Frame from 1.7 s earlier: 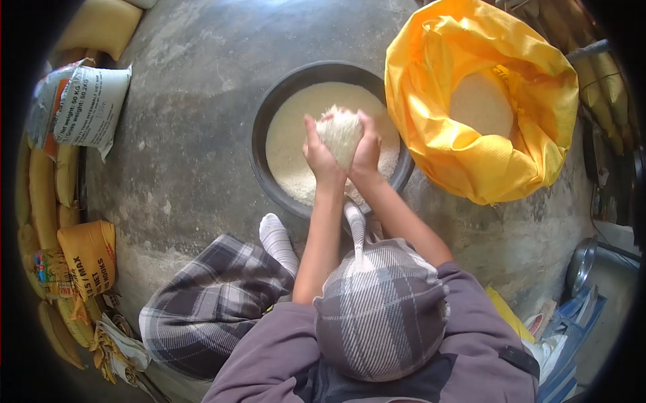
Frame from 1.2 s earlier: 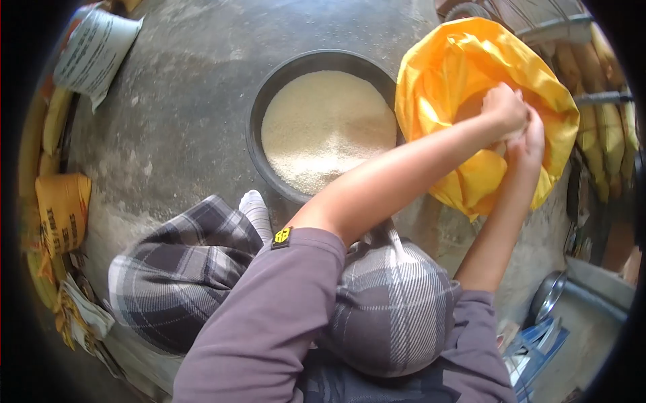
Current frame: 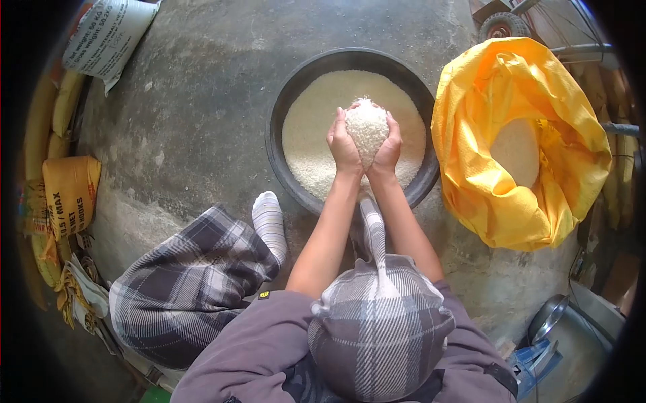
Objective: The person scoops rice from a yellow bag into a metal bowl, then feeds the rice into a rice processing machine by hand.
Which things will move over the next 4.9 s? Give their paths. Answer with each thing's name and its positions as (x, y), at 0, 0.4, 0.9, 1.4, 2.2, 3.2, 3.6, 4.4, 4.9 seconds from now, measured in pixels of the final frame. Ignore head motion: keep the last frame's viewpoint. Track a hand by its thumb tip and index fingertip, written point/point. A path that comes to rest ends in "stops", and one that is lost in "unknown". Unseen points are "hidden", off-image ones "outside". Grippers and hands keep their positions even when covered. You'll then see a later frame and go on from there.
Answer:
handful of white rice: (365, 129) (468, 108) hidden hidden hidden hidden hidden hidden hidden
handful of white rice: hidden hidden hidden hidden hidden (341, 104) (356, 133) (541, 154) hidden
left hand: (338, 109)/(358, 105) (442, 59)/(467, 64) (536, 103)/(525, 105) (523, 81)/(502, 81) (488, 106)/(456, 38) (318, 90)/(338, 87) (327, 115)/(348, 111) (561, 123)/(555, 131) (400, 63)/(392, 64)
right hand: (390, 116)/(374, 106) (503, 101)/(486, 77) (558, 136)/(551, 129) (517, 148)/(523, 117) (522, 155)/(524, 137) (360, 91)/(348, 87) (379, 121)/(364, 115) (566, 144)/(551, 132) (484, 133)/(481, 128)

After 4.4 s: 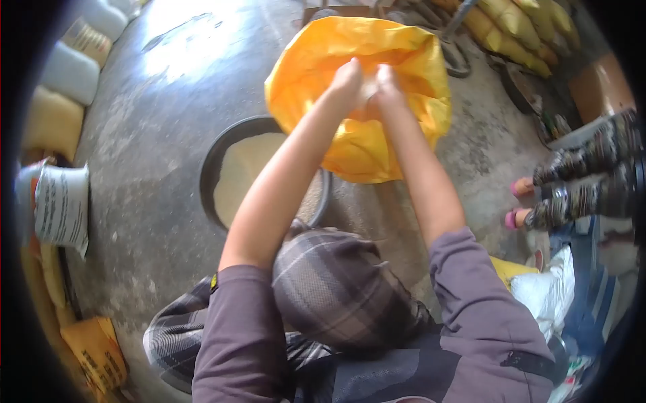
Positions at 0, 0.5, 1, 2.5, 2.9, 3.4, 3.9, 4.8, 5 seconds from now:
handful of white rice: hidden hidden hidden hidden hidden hidden (252, 184) (233, 160) (251, 109)
left hand: (354, 59)/(361, 67) (227, 126)/(228, 129) (239, 207)/(228, 187) (240, 197)/(223, 193) (253, 187)/(243, 181) (249, 172)/(248, 166) (229, 185)/(241, 176) (202, 158)/(217, 143) (210, 100)/(232, 86)
right hand: (378, 64)/(366, 69) (265, 124)/(262, 123) (289, 196)/(296, 183) (283, 175)/(290, 163) (260, 173)/(262, 168) (264, 163)/(263, 163) (262, 166)/(250, 170) (246, 133)/(229, 136) (271, 82)/(249, 81)

